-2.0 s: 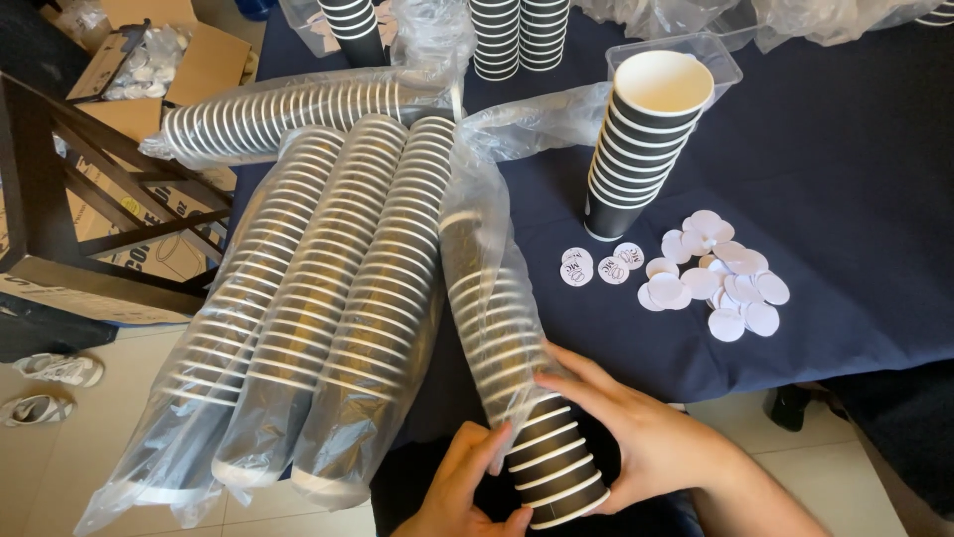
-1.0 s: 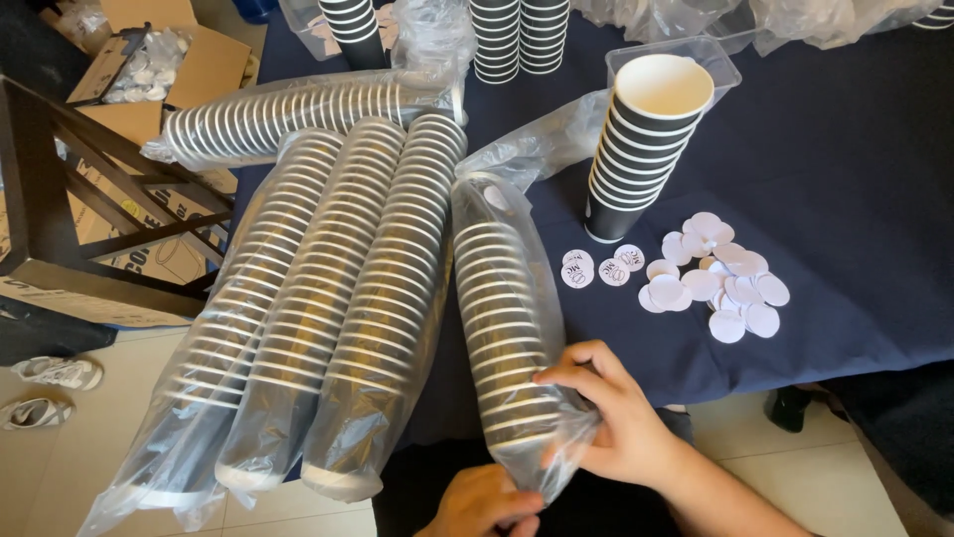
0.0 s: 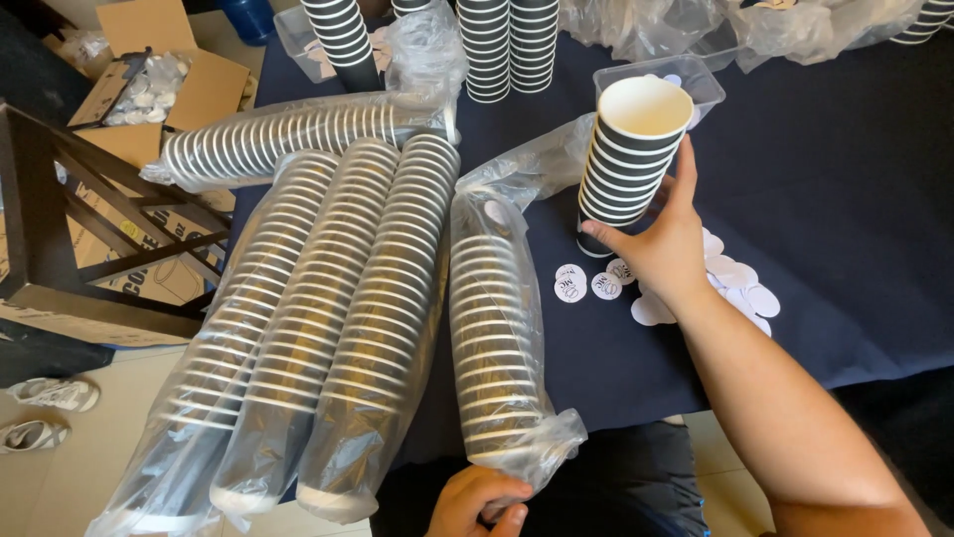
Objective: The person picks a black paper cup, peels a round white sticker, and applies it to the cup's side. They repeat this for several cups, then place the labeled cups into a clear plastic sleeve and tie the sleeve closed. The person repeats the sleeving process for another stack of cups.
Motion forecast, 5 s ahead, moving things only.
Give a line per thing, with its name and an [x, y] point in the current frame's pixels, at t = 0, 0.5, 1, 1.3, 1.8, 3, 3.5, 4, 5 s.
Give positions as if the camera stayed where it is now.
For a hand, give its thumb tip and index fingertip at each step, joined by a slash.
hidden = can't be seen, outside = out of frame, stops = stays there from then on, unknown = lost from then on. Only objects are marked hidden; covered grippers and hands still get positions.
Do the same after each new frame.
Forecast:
clear plastic sleeve of black paper cups: [496, 331] [498, 331] [498, 327] [498, 321] [498, 315] [505, 321] [512, 314] [530, 297] [513, 300]
short stack of black paper cups: [629, 167] [687, 250] [759, 499] [584, 509] [554, 492] hidden hidden hidden hidden
left hand: [519, 498]/[527, 490] [514, 493]/[525, 485] [512, 480]/[529, 450] [503, 486]/[523, 471] [529, 532]/[539, 500] [498, 502]/[494, 474] unknown
right hand: [588, 227]/[689, 136] [614, 325]/[643, 281] [726, 483]/[662, 453] outside/[620, 511] [565, 479]/[559, 439] outside [532, 488]/[504, 482] [562, 535]/[553, 520] [502, 456]/[488, 448]

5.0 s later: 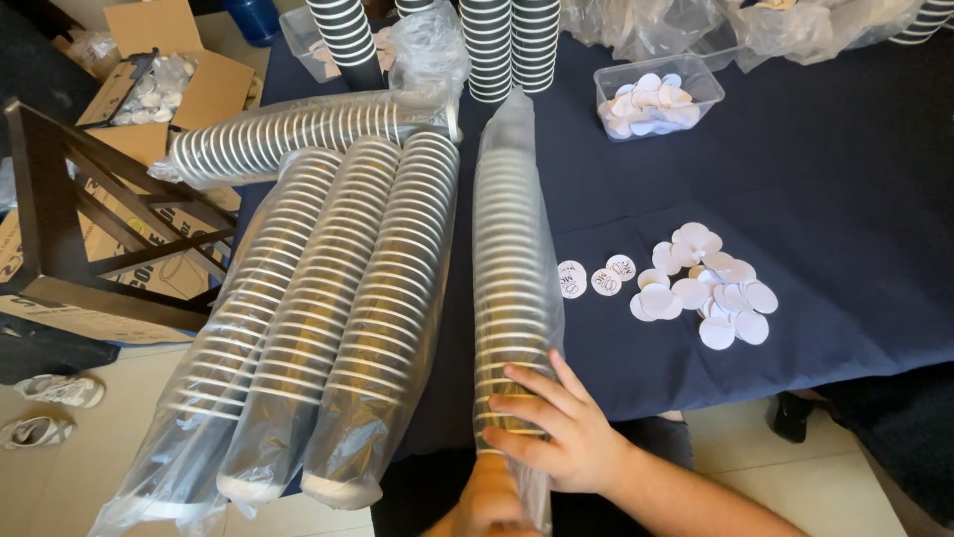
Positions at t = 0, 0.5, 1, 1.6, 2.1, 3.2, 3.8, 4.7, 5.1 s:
clear plastic sleeve of black paper cups: [514, 291] [512, 280] [508, 280] [504, 272] [509, 280] [514, 289] [516, 287] [511, 284] [513, 278]
right hand: [502, 443]/[489, 435] [495, 464]/[503, 470] [488, 466]/[505, 469] [494, 452]/[511, 462] [499, 483]/[509, 471] [548, 489]/[504, 494] [554, 496]/[509, 498] [567, 491]/[487, 452] outside/[471, 441]

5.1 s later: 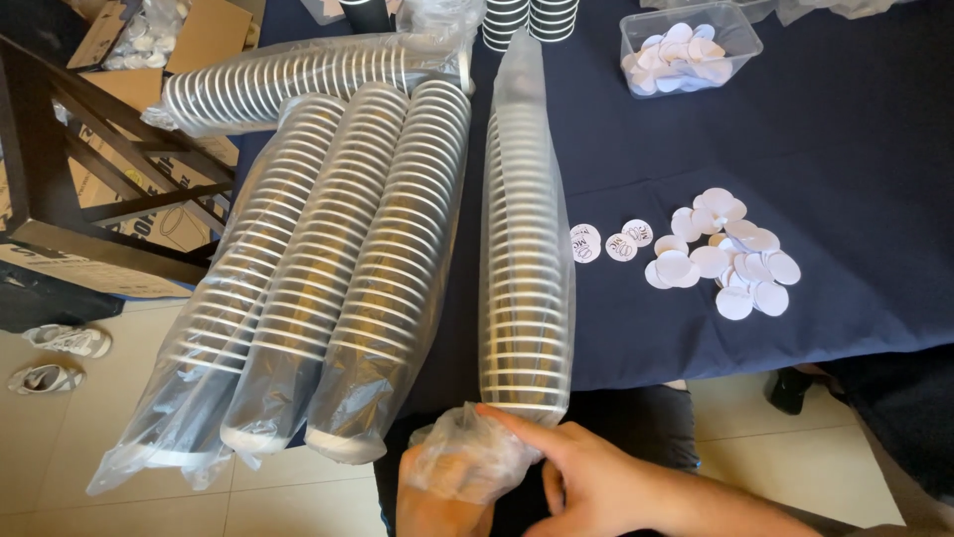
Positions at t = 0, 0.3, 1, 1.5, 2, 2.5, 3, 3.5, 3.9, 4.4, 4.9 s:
left hand: [486, 466]/[474, 438] [475, 471]/[475, 451] [500, 446]/[486, 438] [485, 442]/[476, 428] [487, 453]/[467, 442] [486, 438]/[484, 431] [490, 444]/[486, 430] [500, 464]/[485, 436] [482, 456]/[485, 457] [516, 471]/[512, 461] [529, 480]/[530, 482]
right hand: [526, 535]/[481, 408] [511, 474]/[505, 461] [522, 474]/[487, 454] [509, 490]/[514, 489] [514, 470]/[470, 464] [511, 455]/[487, 436] [507, 471]/[562, 466] [497, 465]/[507, 439] [529, 465]/[507, 443] [536, 455]/[528, 431] [526, 442]/[538, 424]

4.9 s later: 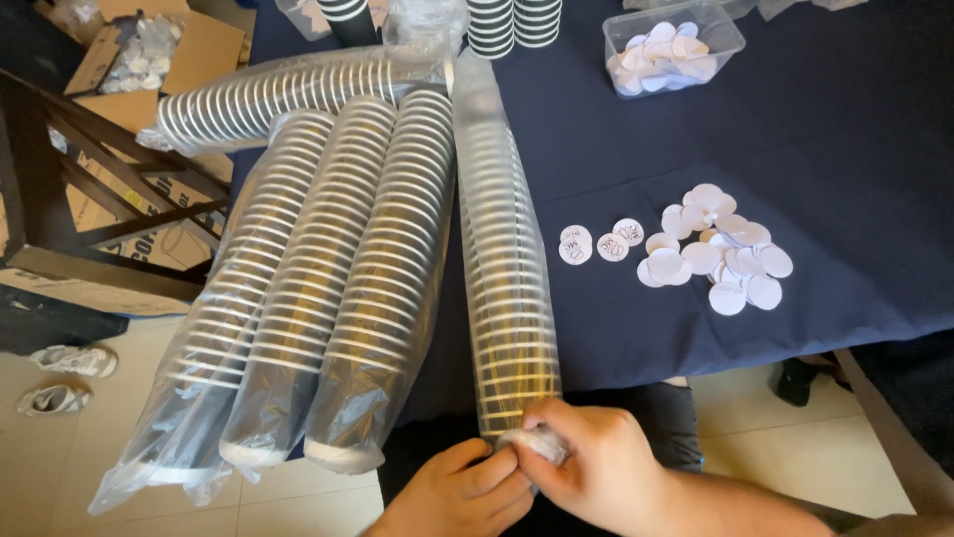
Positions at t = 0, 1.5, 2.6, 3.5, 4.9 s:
left hand: [522, 482]/[524, 484] [476, 470]/[503, 460] [518, 486]/[523, 473] [501, 464]/[506, 439] unknown
right hand: [519, 445]/[529, 426] [531, 465]/[530, 453] [537, 465]/[542, 448] [503, 449]/[481, 451] [496, 441]/[490, 432]

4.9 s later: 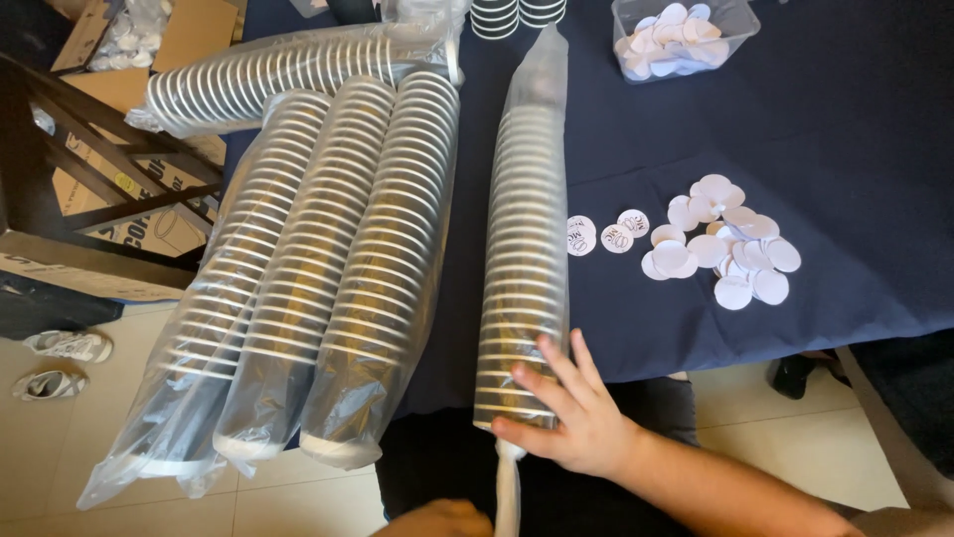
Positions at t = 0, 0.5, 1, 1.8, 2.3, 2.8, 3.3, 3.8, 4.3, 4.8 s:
clear plastic sleeve of black paper cups: [525, 246] [498, 301] [339, 273] [224, 231] [227, 234] [229, 230] [209, 245] stops
clear plastic sleeve of black paper cups: [388, 258] [388, 258] [388, 258] [388, 258] [388, 258] [396, 260] [420, 266] [470, 274] [503, 303] [539, 302]
right hand: [503, 435]/[497, 427] [528, 521]/[507, 506] [494, 457]/[487, 426] [479, 392]/[473, 350] [448, 408]/[433, 354] [380, 457]/[334, 407] [454, 433]/[451, 419] [550, 468]/[525, 370] [544, 446]/[569, 325] [582, 482]/[593, 358]

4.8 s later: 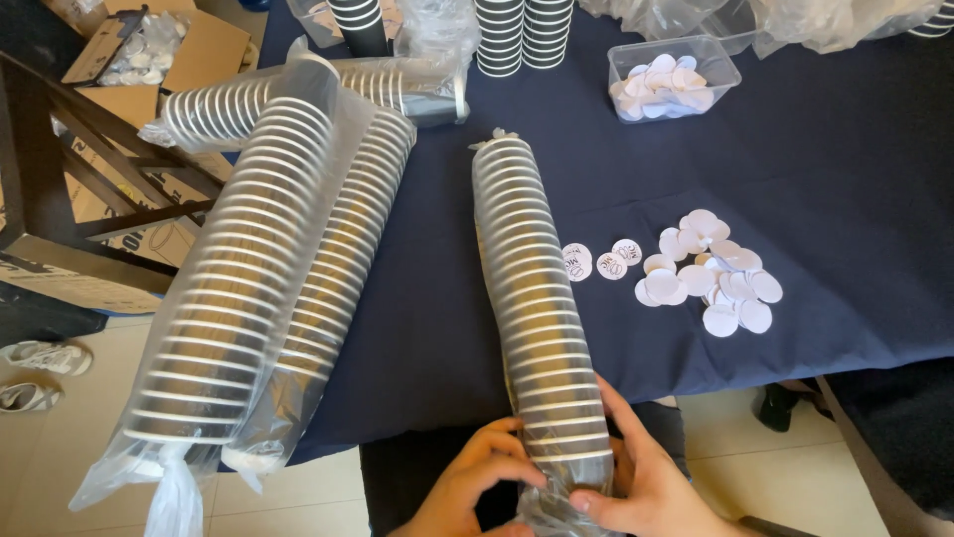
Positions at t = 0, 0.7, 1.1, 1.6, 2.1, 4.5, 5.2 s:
clear plastic sleeve of black paper cups: [537, 321] [504, 336] [444, 392] [416, 374] [516, 312] [525, 266] [510, 258]
left hand: [530, 520]/[541, 486] [489, 468]/[484, 454] [339, 381]/[361, 377] [362, 357]/[396, 326] [547, 415]/[489, 326] [555, 503]/[540, 498] [500, 442]/[502, 433]
right hand: [576, 496]/[586, 377] [590, 467]/[575, 399] [608, 355]/[680, 306] [597, 521]/[589, 382] [561, 441]/[553, 348] [537, 421]/[542, 341] [512, 466]/[518, 427]

